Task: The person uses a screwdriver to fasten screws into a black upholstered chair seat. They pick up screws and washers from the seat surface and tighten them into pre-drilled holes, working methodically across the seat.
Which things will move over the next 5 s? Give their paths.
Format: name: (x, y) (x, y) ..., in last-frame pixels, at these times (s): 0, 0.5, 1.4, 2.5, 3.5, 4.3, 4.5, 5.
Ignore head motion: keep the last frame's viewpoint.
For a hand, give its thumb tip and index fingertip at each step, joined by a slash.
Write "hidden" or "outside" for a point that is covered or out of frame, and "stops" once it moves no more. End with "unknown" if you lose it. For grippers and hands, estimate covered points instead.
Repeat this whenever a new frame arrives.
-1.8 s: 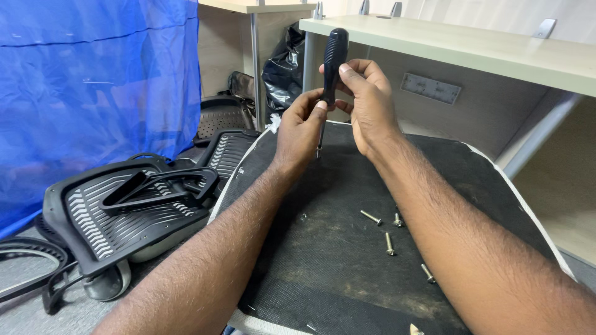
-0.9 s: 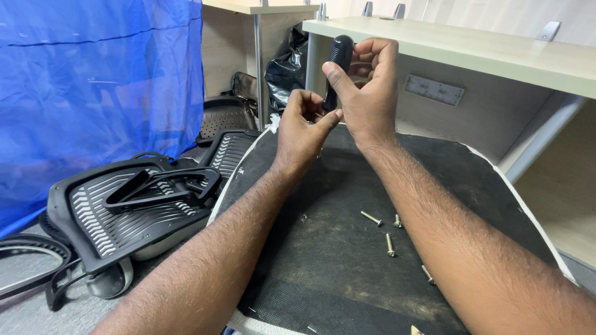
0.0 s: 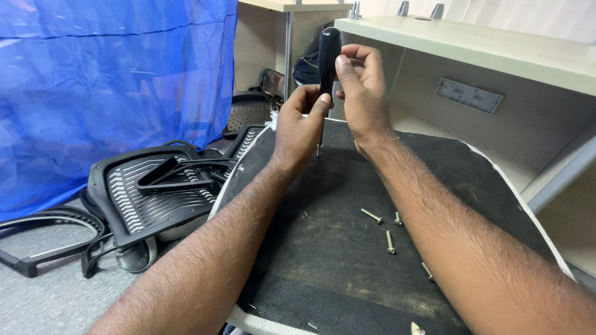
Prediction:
left hand: (327, 97)/(328, 92) (333, 102)/(315, 96) (326, 96)/(331, 82) (333, 96)/(324, 93) (333, 100)/(324, 94) (327, 98)/(319, 90) (324, 97)/(325, 90) (330, 100)/(334, 91)
right hand: (345, 60)/(343, 52) (321, 65)/(352, 50) (336, 62)/(340, 46) (332, 58)/(355, 48) (328, 64)/(347, 59) (328, 61)/(350, 54) (337, 62)/(350, 51) (346, 63)/(343, 53)

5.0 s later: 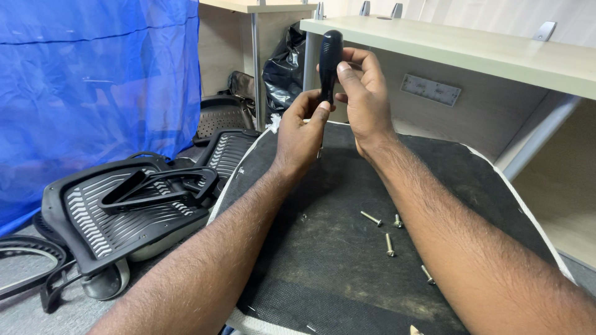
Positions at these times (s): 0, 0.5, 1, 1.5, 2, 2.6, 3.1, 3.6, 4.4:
left hand: (327, 104)/(329, 95) (334, 108)/(318, 99) (339, 109)/(318, 97) (323, 104)/(329, 94) (328, 105)/(315, 98) (336, 110)/(317, 101) (322, 102)/(326, 94) (333, 112)/(318, 104) (325, 106)/(319, 94)
right hand: (344, 67)/(339, 56) (324, 72)/(345, 68) (330, 71)/(346, 67) (338, 72)/(344, 62) (319, 78)/(343, 70) (324, 76)/(344, 72) (332, 73)/(341, 61) (321, 76)/(348, 64) (332, 71)/(351, 58)

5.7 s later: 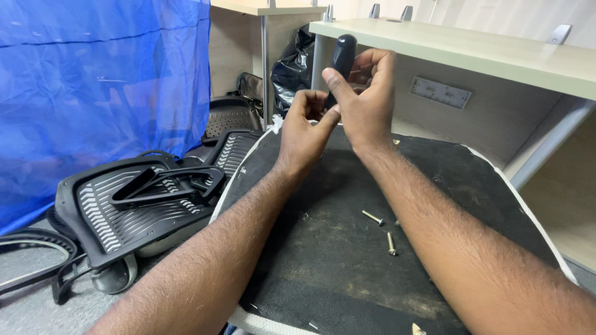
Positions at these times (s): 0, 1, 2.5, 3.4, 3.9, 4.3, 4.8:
black-handled screwdriver: (332, 97) (339, 99) (342, 119) (357, 141) (349, 89) (346, 93) (337, 97)
left hand: (339, 109)/(326, 100) (345, 114)/(332, 105) (322, 154)/(318, 147) (329, 149)/(332, 142) (323, 148)/(331, 139) (323, 146)/(332, 138) (334, 120)/(337, 116)
right hand: (329, 69)/(358, 60) (340, 66)/(361, 57) (330, 69)/(333, 59) (333, 123)/(336, 125) (352, 68)/(357, 61) (348, 75)/(352, 68) (344, 77)/(340, 64)

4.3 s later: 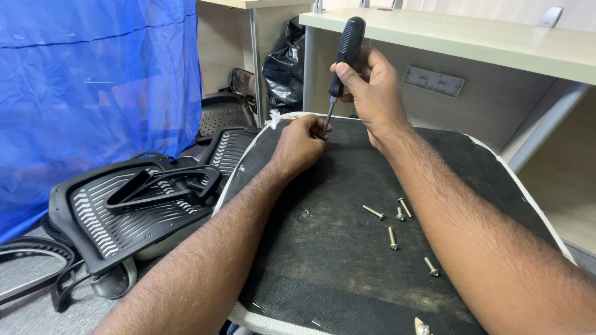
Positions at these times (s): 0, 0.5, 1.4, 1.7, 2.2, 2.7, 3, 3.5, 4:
metal screw: (322, 141) (319, 153) stops
left hand: (316, 141)/(326, 132) (326, 113)/(329, 108) (328, 116)/(322, 118) (329, 117)/(322, 120) (333, 117)/(320, 120) (335, 119)/(324, 120) (330, 114)/(330, 112) (328, 114)/(323, 114) (329, 116)/(321, 117)
right hand: (339, 65)/(342, 57) (334, 67)/(330, 54) (337, 45)/(353, 15) (333, 46)/(348, 18) (323, 59)/(345, 18) (329, 59)/(340, 27) (334, 58)/(337, 23) (340, 59)/(347, 12) (327, 58)/(360, 13)

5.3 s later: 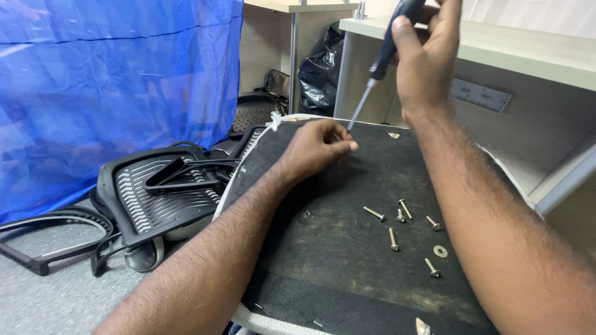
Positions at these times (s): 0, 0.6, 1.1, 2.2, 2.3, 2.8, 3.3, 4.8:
black-handled screwdriver: (380, 65) (525, 131) (531, 184) (536, 270) (525, 262) (448, 206) (575, 187) (435, 124)
black upholstered chair seat: (367, 231) (367, 231) (367, 231) (367, 231) (367, 231) (367, 231) (367, 231) (395, 220)
metal screw: (339, 156) (377, 222) (377, 222) (380, 222) (378, 218) (370, 203) (364, 190) (364, 190)
metal screw: (374, 213) (374, 213) (374, 213) (386, 214) (384, 217) (379, 210) (373, 203) (373, 203)
flat metal washer: (441, 251) (441, 251) (441, 251) (441, 251) (454, 258) (424, 234) (390, 208) (390, 208)
left hand: (355, 143)/(347, 142) (372, 133)/(362, 144) (351, 117)/(351, 132) (395, 276)/(384, 194) (409, 277)/(392, 194) (434, 236)/(415, 177) (557, 322)/(575, 285) (390, 121)/(371, 115)
right hand: (402, 22)/outside (546, 77)/(526, 92) (519, 134)/(498, 152) (480, 279)/(487, 254) (466, 270)/(473, 250) (415, 217)/(419, 205) (538, 136)/(538, 130) (443, 98)/(442, 120)

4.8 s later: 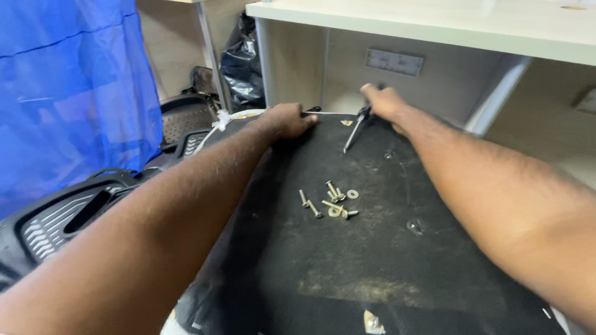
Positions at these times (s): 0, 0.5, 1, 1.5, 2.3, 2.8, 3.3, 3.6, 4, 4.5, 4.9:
black-handled screwdriver: (363, 114) (356, 131) (369, 107) (339, 79) (337, 77) (337, 73) (340, 71) (341, 71) (347, 93) (353, 116) (358, 109)
black upholstered chair seat: (345, 216) (337, 227) (343, 221) (336, 222) stops
left hand: (317, 119)/(299, 116) (308, 128)/(290, 123) (311, 127)/(296, 119) (341, 88)/(337, 84) (339, 84)/(337, 83) (339, 79)/(335, 78) (340, 78)/(339, 77) (342, 80)/(336, 79) (410, 10)/(432, 30) unknown
right hand: (365, 88)/(369, 110) (351, 104)/(357, 119) (366, 74)/(368, 90) (327, 58)/(336, 57) (328, 57)/(341, 56) (326, 53)/(341, 51) (330, 52)/(348, 33) (333, 53)/(347, 33) (351, 52)/(346, 34) (352, 58)/(365, 31) (360, 56)/(368, 34)

